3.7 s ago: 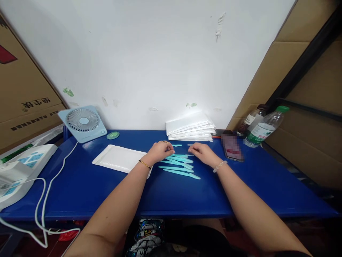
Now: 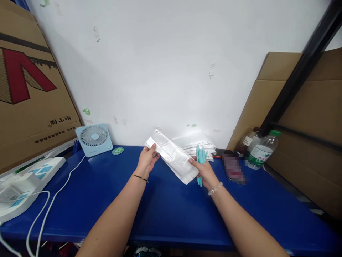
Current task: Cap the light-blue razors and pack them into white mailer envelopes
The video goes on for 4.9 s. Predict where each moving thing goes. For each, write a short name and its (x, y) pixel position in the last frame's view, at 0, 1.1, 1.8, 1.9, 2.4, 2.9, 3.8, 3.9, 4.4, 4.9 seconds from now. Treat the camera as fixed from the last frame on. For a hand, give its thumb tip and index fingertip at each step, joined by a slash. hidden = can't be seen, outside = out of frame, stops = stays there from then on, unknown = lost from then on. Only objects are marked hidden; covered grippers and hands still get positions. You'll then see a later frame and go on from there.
white mailer envelope: (172, 156) (164, 161) (154, 166) (153, 166) (136, 177) (145, 165) (138, 153) (138, 151) (159, 152) (159, 152)
white mailer envelope: hidden hidden hidden hidden hidden hidden (186, 141) (186, 141) (174, 159) (166, 159)
bunch of light-blue razors: (200, 163) (200, 143) (177, 138) hidden hidden hidden hidden hidden hidden hidden
left hand: (157, 143)/(154, 143) (179, 167)/(177, 151) (182, 170)/(174, 143) (180, 169)/(174, 142) (172, 163)/(177, 152) (163, 159)/(166, 157) (149, 151)/(151, 150) (148, 151)/(150, 150) (170, 154)/(170, 154) (159, 147)/(155, 142)
right hand: (191, 159)/(190, 160) (193, 136)/(186, 143) (171, 137)/(171, 136) (171, 132)/(170, 130) (177, 141)/(177, 138) (179, 136)/(183, 142) (205, 145)/(199, 139) (205, 143)/(200, 139) (196, 160)/(192, 158) (184, 187)/(184, 162)

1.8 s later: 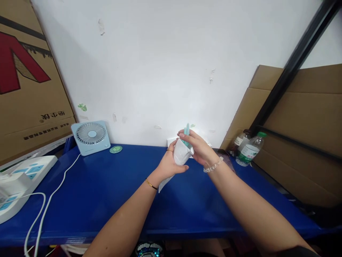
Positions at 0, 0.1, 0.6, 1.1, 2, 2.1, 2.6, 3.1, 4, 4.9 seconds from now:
white mailer envelope: (175, 160) (175, 160) (175, 166) (169, 158) (146, 150) (146, 148) (172, 148) stops
white mailer envelope: hidden hidden hidden hidden (186, 141) (185, 140) (176, 157) (169, 157) (141, 152) (125, 175)
bunch of light-blue razors: hidden hidden hidden hidden hidden hidden hidden (191, 170) (178, 176) (187, 184)
left hand: (188, 166)/(179, 141) (185, 165)/(179, 140) (180, 159)/(182, 149) (169, 157)/(171, 155) (151, 149)/(152, 149) (150, 149)/(151, 148) (173, 152)/(171, 152) (165, 144)/(158, 141) (162, 157)/(156, 141) (179, 169)/(177, 169)
right hand: (180, 135)/(178, 134) (182, 130)/(178, 129) (187, 139)/(185, 136) (185, 135)/(187, 140) (204, 144)/(198, 138) (204, 142)/(198, 139) (197, 158)/(192, 155) (186, 183)/(185, 160) (186, 181)/(179, 171) (193, 167)/(191, 171)

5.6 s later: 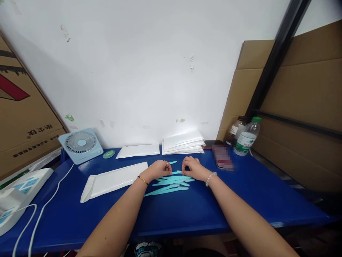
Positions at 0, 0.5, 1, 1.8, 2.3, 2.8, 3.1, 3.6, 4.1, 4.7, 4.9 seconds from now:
light-blue razor: (176, 172) (169, 165) hidden hidden hidden hidden hidden hidden hidden hidden hidden
light-blue razor: hidden hidden hidden hidden hidden (177, 169) (169, 164) hidden hidden hidden hidden
light-blue razor: hidden hidden hidden hidden hidden hidden hidden (169, 176) (167, 164) hidden hidden
light-blue razor: hidden hidden hidden hidden hidden hidden hidden (167, 177) (167, 177) (173, 167) (166, 165)
left hand: (172, 173)/(171, 174) (165, 166)/(166, 161) (172, 167)/(171, 168) (169, 164)/(170, 163) (163, 165)/(165, 161) (173, 169)/(174, 168) (166, 165)/(167, 163) (169, 165)/(170, 160) (164, 165)/(165, 162) (168, 167)/(168, 169) (166, 168)/(165, 166)
right hand: (181, 173)/(184, 172) (191, 169)/(191, 168) (188, 170)/(189, 170) (184, 170)/(186, 170) (188, 170)/(190, 169) (186, 171)/(188, 171) (189, 166)/(191, 167) (183, 174)/(185, 174) (189, 164)/(191, 164) (186, 167)/(187, 168) (186, 166)/(187, 165)

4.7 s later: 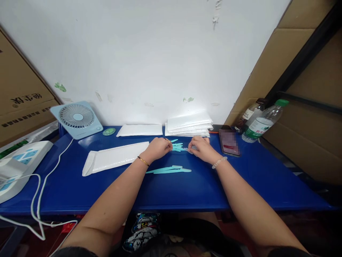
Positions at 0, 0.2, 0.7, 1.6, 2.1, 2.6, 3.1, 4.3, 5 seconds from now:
light-blue razor: (178, 149) (170, 146) hidden hidden hidden hidden hidden hidden hidden
light-blue razor: (165, 169) (165, 169) (176, 157) hidden hidden hidden hidden hidden hidden
light-blue razor: (173, 171) (173, 171) (173, 171) (176, 155) (175, 143) (174, 140) (176, 144) (175, 166) (175, 166)
left hand: (170, 148)/(170, 150) (168, 149)/(168, 147) (173, 157)/(172, 158) (177, 151)/(176, 148) (172, 143)/(170, 146) (172, 142)/(172, 144) (173, 145)/(174, 147) (168, 152)/(167, 152) (170, 150)/(169, 150)
right hand: (189, 149)/(190, 150) (190, 148)/(191, 148) (180, 160)/(183, 160) (185, 157)/(188, 158) (194, 144)/(195, 145) (197, 136)/(196, 139) (189, 141)/(189, 141) (194, 145)/(193, 145) (189, 143)/(188, 144)

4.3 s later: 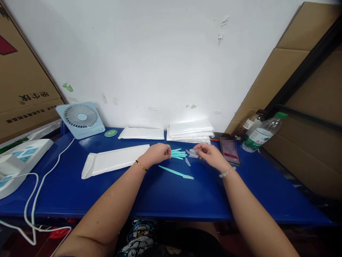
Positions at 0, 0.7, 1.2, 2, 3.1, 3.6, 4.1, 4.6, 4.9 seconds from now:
light-blue razor: hidden (180, 152) (179, 151) (174, 168) (174, 168) hidden hidden hidden hidden
light-blue razor: hidden hidden hidden hidden (179, 153) (176, 165) stops
right hand: (197, 152)/(195, 151) (192, 150)/(190, 150) (194, 150)/(192, 148) (187, 162)/(189, 162) (191, 154)/(192, 154) (195, 158)/(194, 158) (195, 158)/(194, 159) (191, 155)/(190, 156) (190, 154)/(188, 155)

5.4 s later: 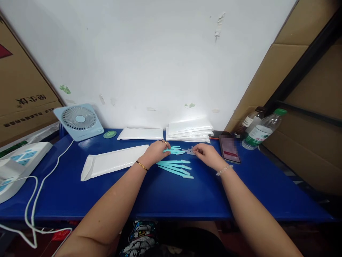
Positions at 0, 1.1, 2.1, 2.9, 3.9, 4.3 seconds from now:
light-blue razor: hidden (176, 151) (178, 151) (177, 160) hidden hidden
left hand: (170, 154)/(170, 151) (169, 150)/(169, 152) (169, 148)/(168, 151) (168, 152)/(168, 153) (173, 164)/(171, 160) (169, 159)/(170, 162)

